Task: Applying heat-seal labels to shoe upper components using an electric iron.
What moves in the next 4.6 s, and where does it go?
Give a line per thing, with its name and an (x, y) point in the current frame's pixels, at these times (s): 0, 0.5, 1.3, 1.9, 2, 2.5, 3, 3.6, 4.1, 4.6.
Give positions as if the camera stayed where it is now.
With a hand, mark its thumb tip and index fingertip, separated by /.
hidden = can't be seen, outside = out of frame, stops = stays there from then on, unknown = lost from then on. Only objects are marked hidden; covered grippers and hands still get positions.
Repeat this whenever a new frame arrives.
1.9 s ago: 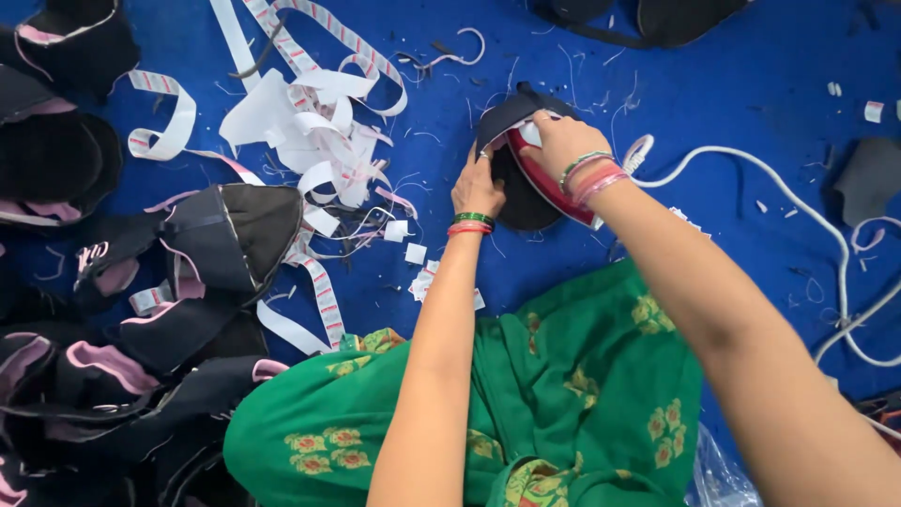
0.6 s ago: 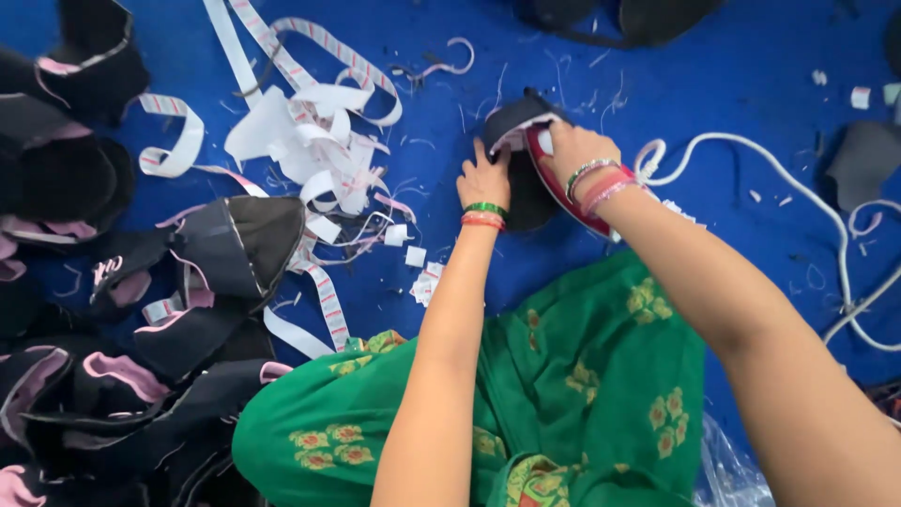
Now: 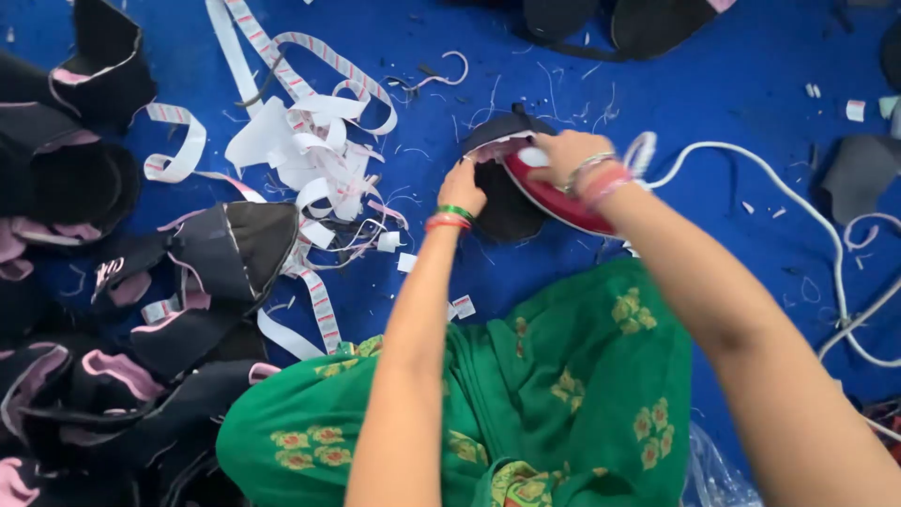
red and white electric iron: (566, 190) (703, 139) (684, 146) stops
navy shoe upper with pink lining: (232, 256) (232, 256) (420, 171) (501, 196) (513, 192) (517, 184) (513, 189) (509, 176) (505, 180) (530, 187)
small white heat-seal label: (407, 262) (407, 262) (407, 262) (407, 262) (407, 262) (407, 262) (407, 262) (399, 259) (407, 244) (512, 166)
left hand: (470, 184)/(474, 149) (373, 183)/(371, 118) (390, 198)/(354, 124) (493, 148)/(482, 136) (504, 153)/(485, 142) (502, 166)/(493, 152) (432, 166)/(432, 162) (398, 254)/(383, 240) (396, 237)/(405, 230) (506, 151)/(511, 147)
right hand: (530, 178)/(541, 143) (692, 163)/(722, 142) (543, 239)/(561, 197) (515, 250)/(549, 224) (527, 248)/(578, 193) (571, 220)/(585, 197) (512, 239)/(494, 174) (501, 238)/(499, 173) (500, 235)/(509, 170) (512, 243)/(515, 178)

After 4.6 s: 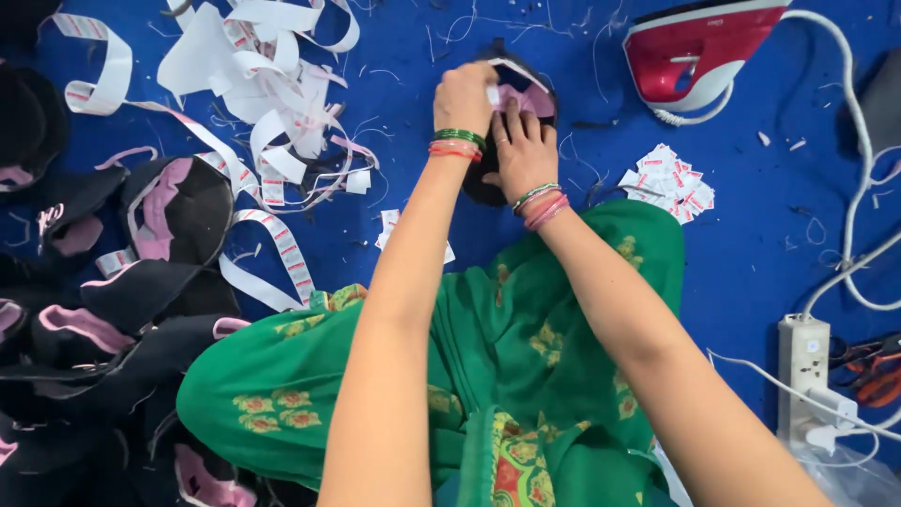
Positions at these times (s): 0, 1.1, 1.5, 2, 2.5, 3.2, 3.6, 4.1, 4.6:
red and white electric iron: (697, 56) (697, 56) (697, 56) (678, 62) (555, 157) (517, 134) (520, 138) (542, 140) (526, 144)
navy shoe upper with pink lining: (514, 124) (490, 117) (492, 116) (488, 120) (481, 116) (477, 106) (474, 112) (491, 108) (491, 108)
left hand: (487, 78)/(493, 73) (473, 133)/(482, 108) (472, 134)/(479, 109) (467, 132)/(480, 101) (466, 134)/(479, 99) (466, 132)/(472, 93) (463, 129)/(440, 97) (472, 141)/(455, 85) (475, 143)/(458, 84)
right hand: (491, 183)/(496, 110) (483, 176)/(490, 104) (485, 173)/(496, 103) (643, 119)/(692, 88) (544, 157)/(554, 110) (502, 114)/(528, 83) (501, 123)/(513, 80) (521, 140)/(529, 103) (500, 134)/(520, 101)

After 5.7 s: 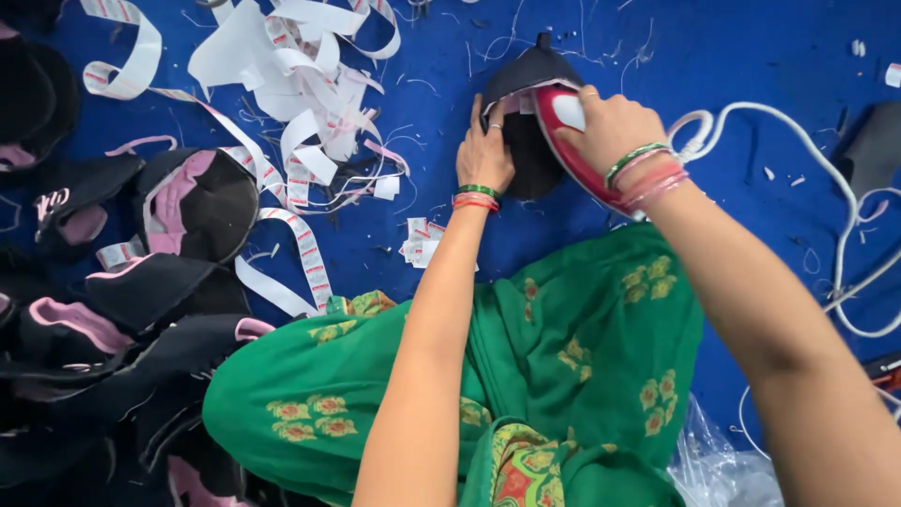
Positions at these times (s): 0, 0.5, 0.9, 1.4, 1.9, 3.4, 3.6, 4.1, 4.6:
red and white electric iron: (591, 152) (569, 154) (584, 131) (604, 148) (731, 107) (741, 125) stops
navy shoe upper with pink lining: (197, 204) (197, 204) (197, 204) (197, 204) (197, 204) (518, 154) (524, 155) stops
left hand: (500, 150)/(498, 96) (499, 152)/(497, 97) (502, 137)/(520, 97) (501, 127)/(508, 105) unknown
right hand: (558, 135)/(587, 98) (538, 146)/(558, 108) (549, 115)/(576, 85) (575, 137)/(600, 110) (735, 103)/(740, 84) (538, 234)/(556, 151) (540, 236)/(550, 153) (542, 240)/(552, 158) (536, 209)/(564, 149)

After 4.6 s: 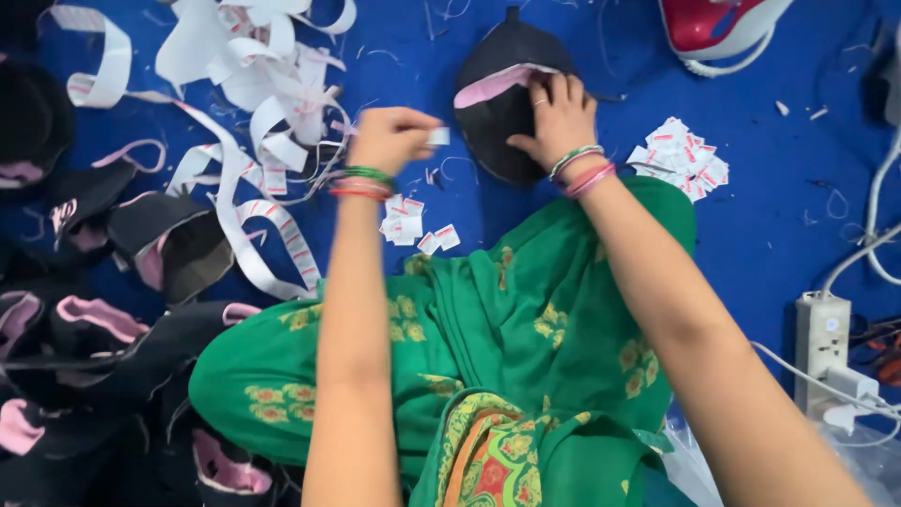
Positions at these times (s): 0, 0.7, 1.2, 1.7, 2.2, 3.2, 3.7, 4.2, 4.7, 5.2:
red and white electric iron: (721, 28) (721, 28) (721, 28) (721, 28) (736, 3) (562, 97) (551, 99) (549, 103) (560, 104) (544, 86)
navy shoe upper with pink lining: (511, 99) (520, 91) (512, 91) (506, 84) (511, 82) (510, 84) (513, 82) (513, 83) (515, 89) (512, 80)
small white heat-seal label: (439, 137) (519, 69) (515, 67) (505, 66) (501, 64) (489, 69) (489, 73) (488, 76) stops
left hand: (423, 135)/(434, 122) (511, 67)/(506, 59) (496, 122)/(506, 80) (494, 113)/(497, 73) (506, 135)/(498, 60) (500, 128)/(496, 68) (491, 117)/(493, 81) (480, 124)/(479, 64) (490, 124)/(482, 72) (490, 123)/(480, 71)
right hand: (513, 144)/(536, 77) (514, 147)/(534, 69) (517, 140)/(518, 80) (516, 135)/(515, 79) (685, 56)/(749, 28) (529, 100)/(544, 57) (526, 89)/(539, 56) (524, 87)/(536, 47) (533, 93)/(550, 61) (512, 69)/(527, 37)

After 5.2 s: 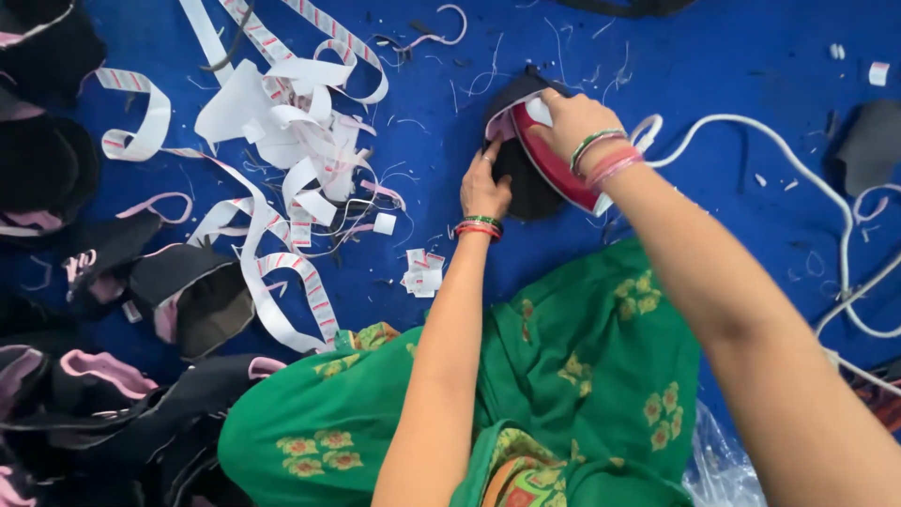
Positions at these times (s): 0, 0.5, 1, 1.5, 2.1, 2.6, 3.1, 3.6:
red and white electric iron: (563, 155) (572, 170) (591, 194) (718, 96) (685, 130) (716, 137) stops
navy shoe upper with pink lining: (527, 144) (525, 155) (506, 170) hidden hidden hidden hidden hidden
navy shoe upper with pink lining: (190, 299) (190, 299) (190, 299) (190, 299) (168, 250) (467, 179) (516, 169) (510, 164)
left hand: (504, 182)/(497, 136) (500, 185)/(505, 130) (488, 184)/(493, 157) unknown
right hand: (530, 137)/(543, 109) (540, 150)/(554, 121) (563, 174)/(570, 141) (712, 123)/(751, 94) (689, 169)/(701, 159) (510, 244)/(508, 214) (496, 222)/(539, 164) (534, 222)/(550, 181)

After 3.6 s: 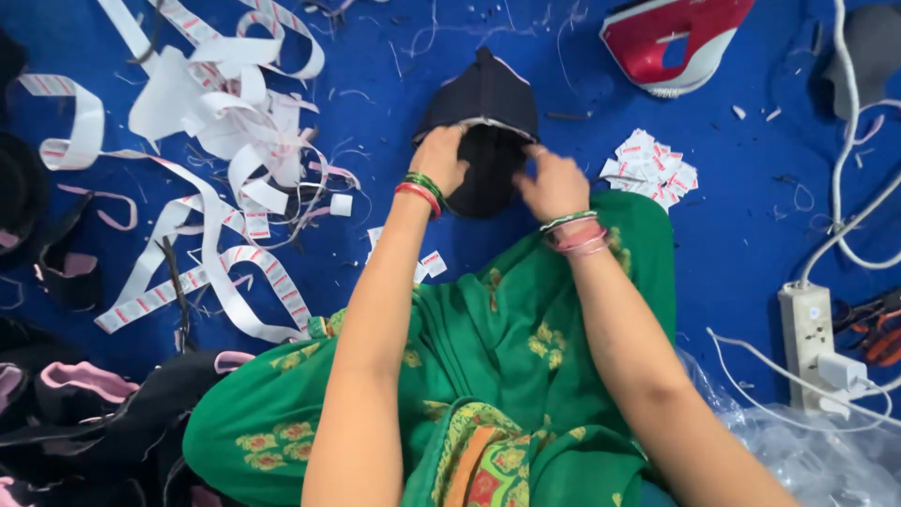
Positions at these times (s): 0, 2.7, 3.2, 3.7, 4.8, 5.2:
navy shoe upper with pink lining: (481, 130) (481, 96) (481, 96) (474, 91) (486, 90) (481, 81)
small white heat-seal label: hidden hidden hidden (476, 115) (486, 72) (483, 59)
left hand: (462, 165)/(467, 127) (625, 153)/(630, 145) (352, 125)/(354, 117) (467, 107)/(471, 93) (481, 62)/(480, 58) (469, 97)/(481, 63)

